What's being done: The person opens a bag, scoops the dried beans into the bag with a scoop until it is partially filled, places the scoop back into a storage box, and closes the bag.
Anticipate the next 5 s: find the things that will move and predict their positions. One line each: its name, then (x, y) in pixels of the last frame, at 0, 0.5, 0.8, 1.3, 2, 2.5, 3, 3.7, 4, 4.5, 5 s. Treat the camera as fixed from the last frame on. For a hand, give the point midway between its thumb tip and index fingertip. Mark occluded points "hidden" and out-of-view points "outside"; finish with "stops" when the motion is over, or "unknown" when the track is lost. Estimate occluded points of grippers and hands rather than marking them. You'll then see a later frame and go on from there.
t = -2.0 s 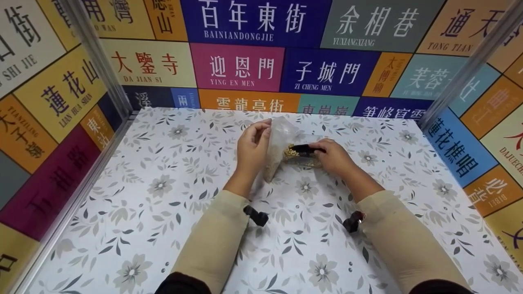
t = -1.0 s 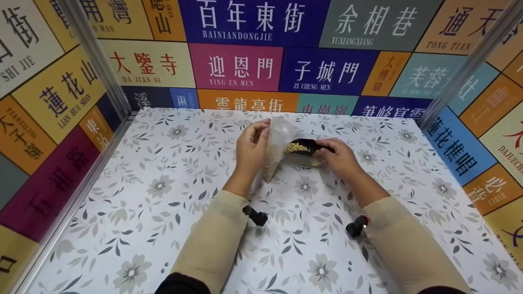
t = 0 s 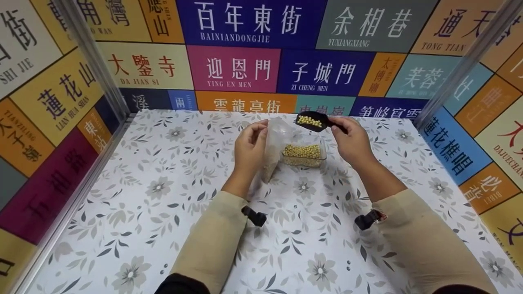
black plastic scoop: (313, 122) (296, 120) (296, 120) (298, 121) (316, 126) (314, 141) (312, 145) (306, 145) (299, 146) stops
right hand: (335, 118) (317, 114) (315, 114) (318, 115) (336, 123) (332, 134) (327, 136) (322, 137) (315, 138) stops

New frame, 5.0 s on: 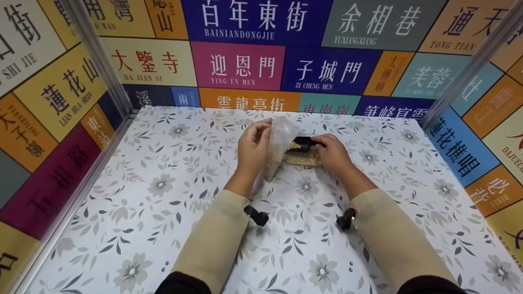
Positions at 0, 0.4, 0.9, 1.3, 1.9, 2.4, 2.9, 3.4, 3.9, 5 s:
black plastic scoop: (302, 144) (305, 142) (313, 136) (318, 119) (305, 121) (303, 121) (319, 124) (319, 147) (317, 149) (301, 149)
right hand: (319, 138) (324, 136) (334, 133) (341, 117) (327, 115) (325, 114) (342, 120) (336, 139) (333, 139) (318, 143)

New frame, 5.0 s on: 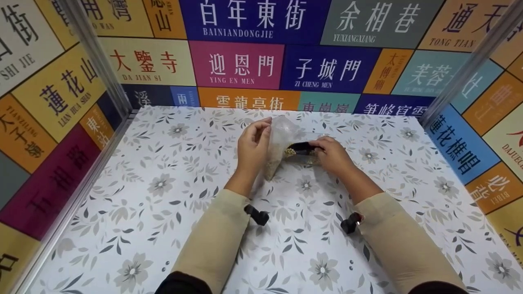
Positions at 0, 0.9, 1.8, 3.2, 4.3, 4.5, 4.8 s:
black plastic scoop: (301, 148) (307, 143) (316, 117) (318, 137) (304, 144) (300, 145) (300, 144)
right hand: (318, 142) (328, 139) (340, 114) (336, 129) (320, 136) stops

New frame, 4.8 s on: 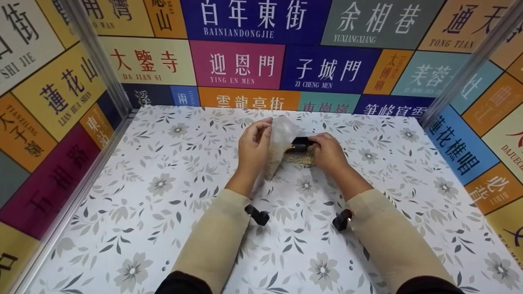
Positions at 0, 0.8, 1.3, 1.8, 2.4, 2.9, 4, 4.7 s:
black plastic scoop: (300, 144) (309, 139) (315, 129) (312, 122) (308, 123) (320, 124) (302, 151) (337, 163)
right hand: (317, 137) (328, 136) (335, 126) (334, 117) (328, 116) (342, 121) (319, 142) (294, 136)

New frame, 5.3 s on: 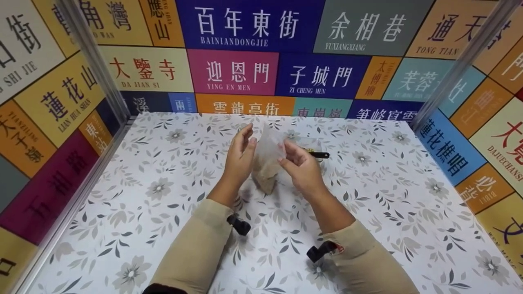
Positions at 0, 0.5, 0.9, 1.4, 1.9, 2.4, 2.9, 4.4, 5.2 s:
clear plastic zip bag: (266, 160) (265, 164) (266, 166) (268, 170) (269, 170) (270, 170) (269, 173) (270, 177) (271, 171)
left hand: (260, 128) (261, 131) (262, 137) (259, 142) (259, 141) (267, 143) (272, 146) (279, 149) (265, 143)

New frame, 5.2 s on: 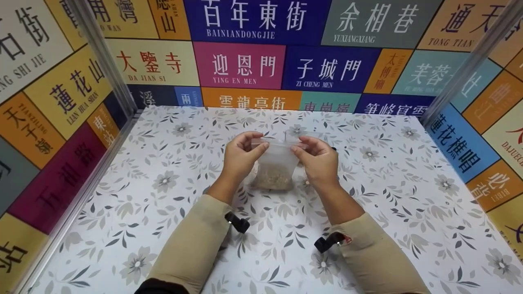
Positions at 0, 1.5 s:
clear plastic zip bag: (276, 165) (263, 150)
left hand: (271, 137) (234, 120)
right hand: (300, 138) (298, 127)

